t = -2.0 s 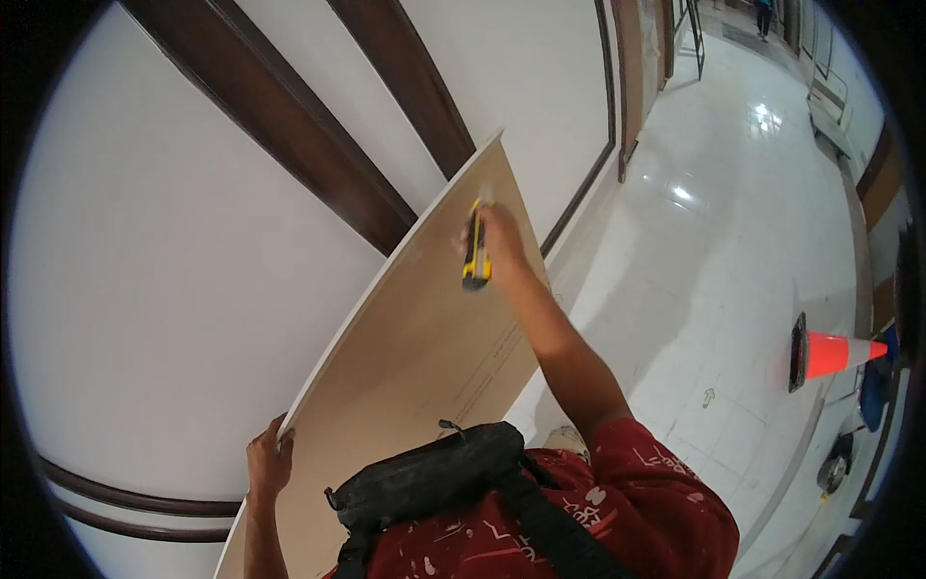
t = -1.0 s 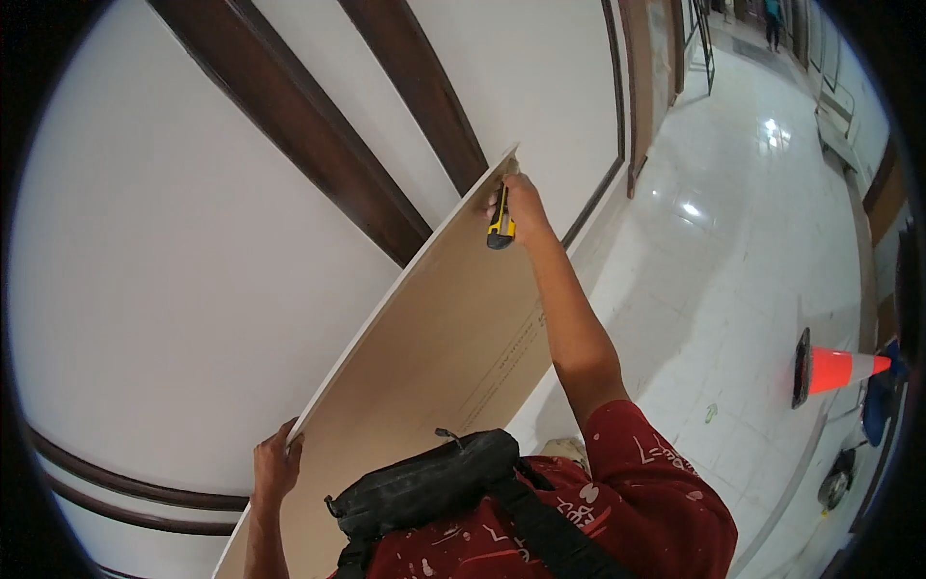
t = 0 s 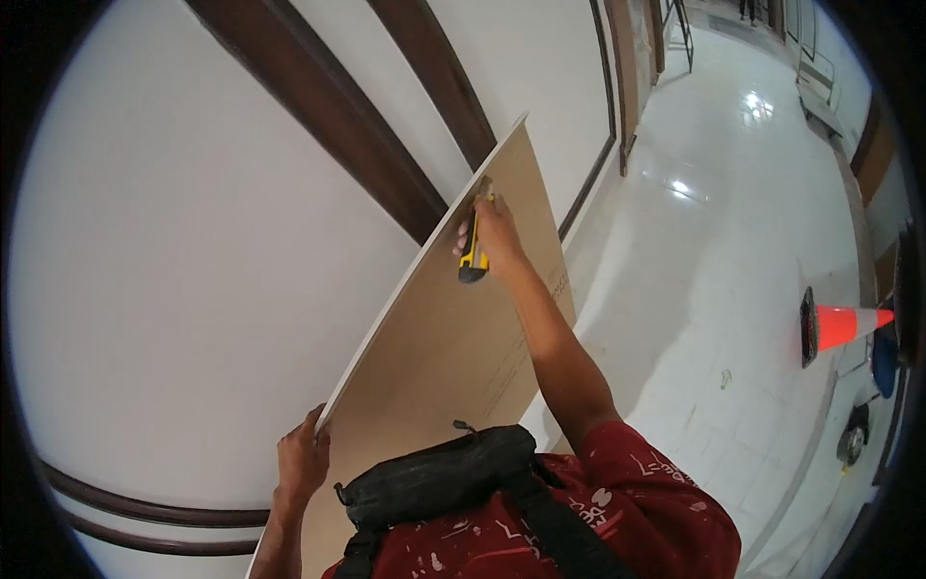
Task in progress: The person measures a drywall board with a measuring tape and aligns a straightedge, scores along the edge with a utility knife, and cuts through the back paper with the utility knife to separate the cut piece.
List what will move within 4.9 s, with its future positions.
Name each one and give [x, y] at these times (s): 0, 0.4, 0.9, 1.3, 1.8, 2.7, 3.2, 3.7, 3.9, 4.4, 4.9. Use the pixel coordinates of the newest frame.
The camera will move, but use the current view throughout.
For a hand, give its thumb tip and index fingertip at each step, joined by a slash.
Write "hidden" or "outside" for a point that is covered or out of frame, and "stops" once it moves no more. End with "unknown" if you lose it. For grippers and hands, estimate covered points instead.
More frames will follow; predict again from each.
yellow and black utility knife: [475, 246] [452, 268] [400, 351] [403, 345] [359, 418] [339, 471] [322, 481] [315, 493] [311, 501] [305, 525] [296, 545]
large brown-backed drywall board: [441, 355] [405, 386] [386, 431] [376, 455] [321, 510] [339, 525] [299, 543] [305, 548] [299, 550] [292, 574] [316, 565]
left hand: [325, 431]/[322, 409] [316, 427]/[316, 395] [320, 424]/[318, 390] [277, 501]/[278, 456] [270, 512]/[269, 467] [262, 542]/[262, 505] [249, 559]/[247, 528] [239, 562]/[239, 535] [239, 567]/[240, 537] [236, 575]/[234, 546] [244, 562]/[247, 535]
right hand: [482, 196]/[476, 202] [457, 219]/[451, 227] [400, 304]/[397, 308] [405, 293]/[401, 298] [352, 379]/[346, 380] [326, 437]/[330, 438] [308, 457]/[314, 453] [301, 468]/[307, 465] [299, 478]/[303, 474] [292, 504]/[296, 498] [283, 527]/[286, 523]

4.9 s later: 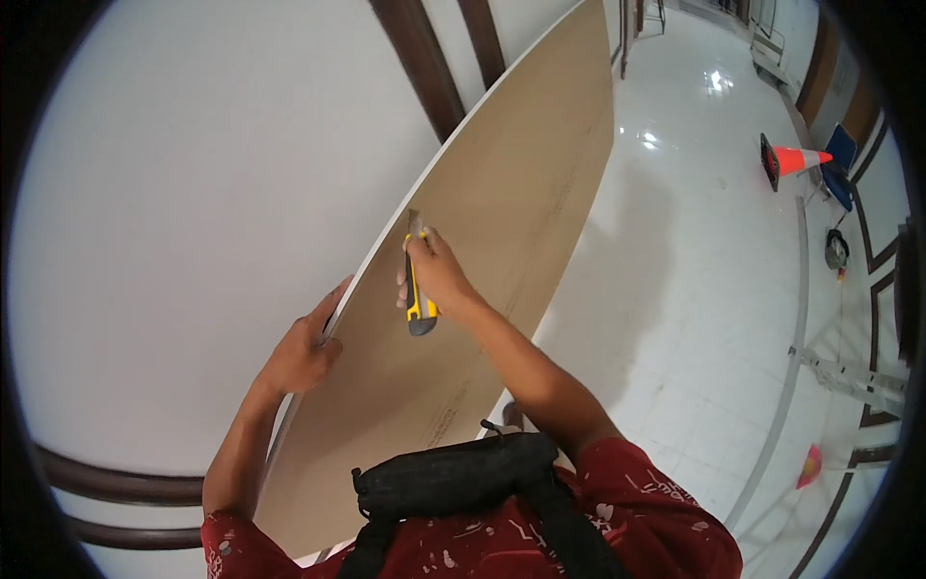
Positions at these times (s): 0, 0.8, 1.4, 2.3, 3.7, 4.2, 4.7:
yellow and black utility knife: [420, 287] [474, 184] [478, 179] [474, 181] [411, 305] [400, 342] [400, 344]
large brown-backed drywall board: [470, 268] [461, 291] [442, 296] [444, 290] [416, 369] [412, 391] [406, 396]
left hand: [331, 349]/[349, 279] [339, 352]/[350, 305] [322, 393]/[329, 349] [314, 395]/[321, 346] [340, 358]/[355, 303] [374, 309]/[384, 261] [391, 262]/[407, 232]
right hand: [412, 242]/[408, 249] [483, 148]/[479, 152] [478, 146]/[469, 152] [471, 146]/[464, 152] [410, 252]/[407, 258] [398, 288]/[394, 292] [392, 296]/[392, 297]

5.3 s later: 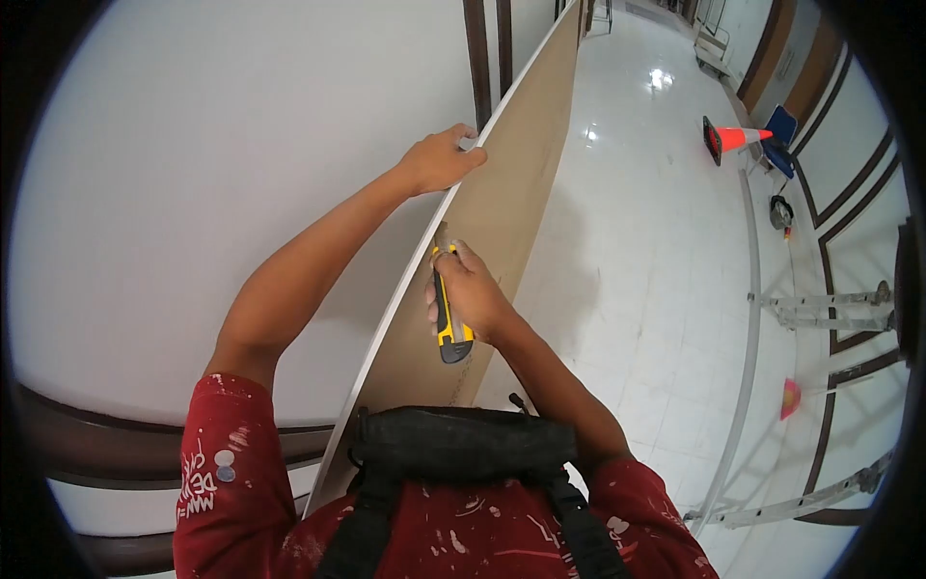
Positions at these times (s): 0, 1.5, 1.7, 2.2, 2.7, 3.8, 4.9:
yellow and black utility knife: [451, 304] [375, 337] [336, 415] [321, 461] [310, 482] [439, 331] [514, 70]
large brown-backed drywall board: [492, 253] [406, 370] [427, 332] [418, 338] [414, 336] [428, 296] [484, 161]
long narrow white drywall strip: hidden hidden hidden hidden hidden [379, 203] [444, 106]
left hand: [479, 160]/[468, 139] [400, 201]/[395, 210] [384, 232]/[385, 235] [392, 235]/[392, 233] [378, 248]/[381, 241] [374, 240]/[373, 226] [357, 246]/[350, 228]
right hand: [438, 257]/[435, 263] [362, 293]/[361, 299] [324, 378]/[327, 382] [310, 432]/[314, 434] [295, 451]/[301, 452] [440, 296]/[439, 296] [494, 39]/[499, 47]

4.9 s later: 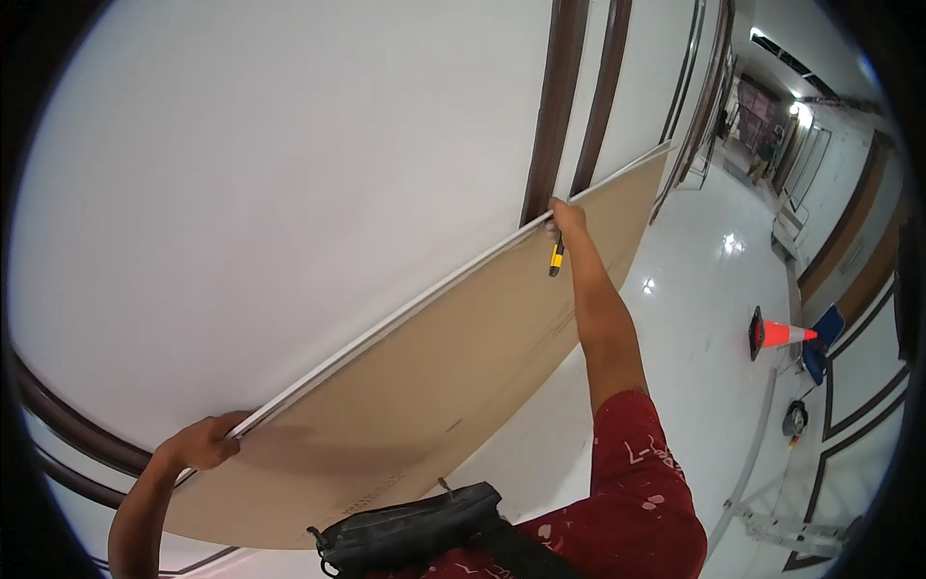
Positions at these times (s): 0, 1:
yellow and black utility knife: [557, 252] [617, 295]
large brown-backed drywall board: [463, 362] [526, 280]
long narrow white drywall strip: [420, 301] [527, 304]
left hand: [235, 451]/[247, 414] [151, 463]/[105, 452]
right hand: [550, 200]/[553, 212] [628, 255]/[626, 260]

